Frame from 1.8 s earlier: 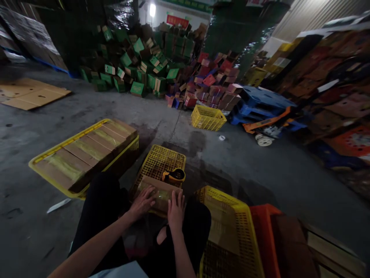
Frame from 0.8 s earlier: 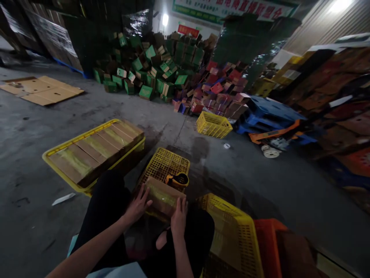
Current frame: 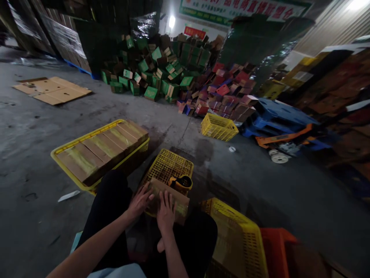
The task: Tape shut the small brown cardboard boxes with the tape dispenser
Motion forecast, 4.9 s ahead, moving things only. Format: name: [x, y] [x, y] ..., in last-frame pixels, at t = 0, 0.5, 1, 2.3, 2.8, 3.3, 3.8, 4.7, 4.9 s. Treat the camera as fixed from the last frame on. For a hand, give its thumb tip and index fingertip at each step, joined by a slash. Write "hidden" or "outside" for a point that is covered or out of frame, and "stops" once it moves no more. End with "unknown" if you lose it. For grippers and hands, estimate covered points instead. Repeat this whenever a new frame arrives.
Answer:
small brown cardboard box: [166, 202] [163, 201] [165, 201] [164, 194] [171, 200] [173, 202] [173, 202] [174, 205] [174, 205]
left hand: [151, 195]/[154, 189] [168, 216]/[173, 205] [156, 205]/[160, 194] [173, 208]/[178, 191] [186, 228]/[187, 205] [192, 224]/[190, 199] [186, 219]/[187, 199] [176, 212]/[180, 195] [169, 208]/[172, 191]
right hand: [160, 203]/[161, 192] [176, 210]/[181, 201] [175, 209]/[181, 201] unknown

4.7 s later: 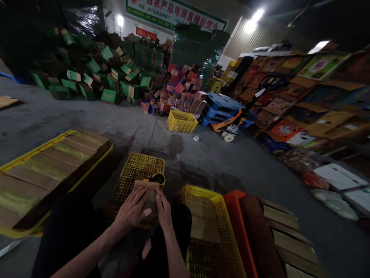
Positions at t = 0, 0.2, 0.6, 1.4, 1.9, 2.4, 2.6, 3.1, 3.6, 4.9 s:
left hand: [148, 209]/[149, 191] [140, 208]/[140, 190] [141, 209]/[139, 190] [139, 203]/[141, 189] [139, 202]/[141, 189] [140, 205]/[136, 187] [140, 205]/[133, 187] [140, 208]/[141, 191] [140, 207]/[139, 190] [132, 208]/[128, 191]
right hand: [158, 195]/[156, 188] [157, 195]/[157, 186] [151, 194]/[158, 184] [154, 187]/[158, 183] [158, 187]/[158, 185] [159, 188]/[159, 184] [153, 192]/[159, 184] [156, 198]/[159, 189] stops

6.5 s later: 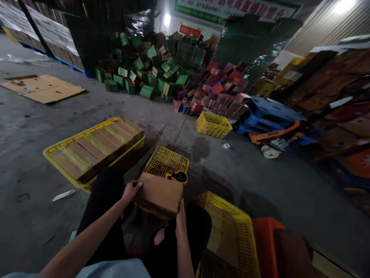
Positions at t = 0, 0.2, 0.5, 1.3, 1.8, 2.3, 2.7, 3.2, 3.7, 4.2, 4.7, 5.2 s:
small brown cardboard box: [160, 195] [158, 195] [158, 195] [158, 194] [160, 193] [159, 190] [160, 188] [159, 193] stops
left hand: [141, 181]/[140, 182] [138, 183]/[138, 181] [140, 189]/[142, 178] [153, 201]/[158, 189] [145, 194]/[147, 182] [149, 198]/[150, 185] [151, 193]/[147, 180] [147, 193]/[150, 184] [143, 192]/[145, 182] [141, 194]/[145, 182] [145, 193]/[148, 182] [148, 197]/[151, 186]

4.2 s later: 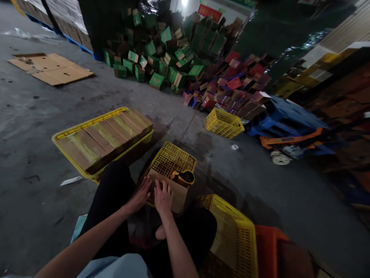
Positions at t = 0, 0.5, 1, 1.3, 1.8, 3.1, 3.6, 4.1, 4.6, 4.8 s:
left hand: [149, 192]/[153, 180] [153, 192]/[156, 181] [155, 196]/[159, 185] [147, 191]/[149, 181] [145, 189]/[149, 181] [162, 205]/[166, 191] stops
right hand: [157, 188]/[157, 179] [161, 198]/[161, 188] [162, 199]/[165, 187] [155, 196]/[161, 185] [153, 194]/[158, 183] [178, 203]/[184, 196] [168, 217]/[172, 205] [168, 213]/[170, 201] [175, 207]/[181, 199] [171, 210]/[177, 200]

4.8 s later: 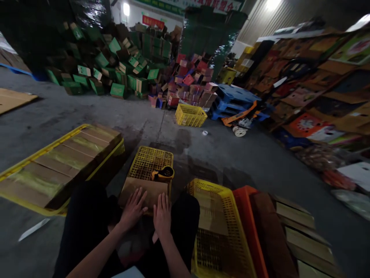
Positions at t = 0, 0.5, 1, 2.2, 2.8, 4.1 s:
left hand: [144, 205]/[146, 192] [135, 199]/[135, 188] [141, 199]/[147, 188] [144, 197]/[148, 187] [135, 194]/[133, 183] [136, 198]/[137, 188]
right hand: [155, 205]/[159, 195] [155, 205]/[159, 194] [148, 198]/[150, 187] [150, 197]/[153, 188] [158, 198]/[164, 188] [155, 197]/[164, 187]

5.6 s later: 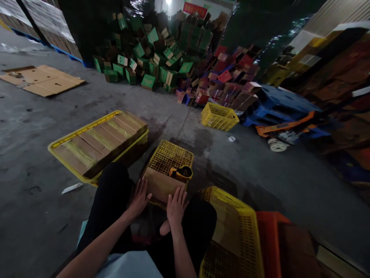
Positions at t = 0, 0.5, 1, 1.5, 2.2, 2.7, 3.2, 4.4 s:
left hand: [149, 193]/[147, 180] [148, 192]/[147, 180] [157, 191]/[154, 179] [156, 192]/[154, 178] [145, 181]/[142, 171] [154, 182]/[155, 173] [149, 178]/[148, 169] [158, 187]/[153, 175]
right hand: [171, 195]/[178, 187] [155, 202]/[156, 190] [165, 204]/[172, 195] [160, 204]/[163, 193] [154, 199]/[159, 188] [161, 186]/[164, 177] [175, 193]/[181, 185] [160, 193]/[169, 187]

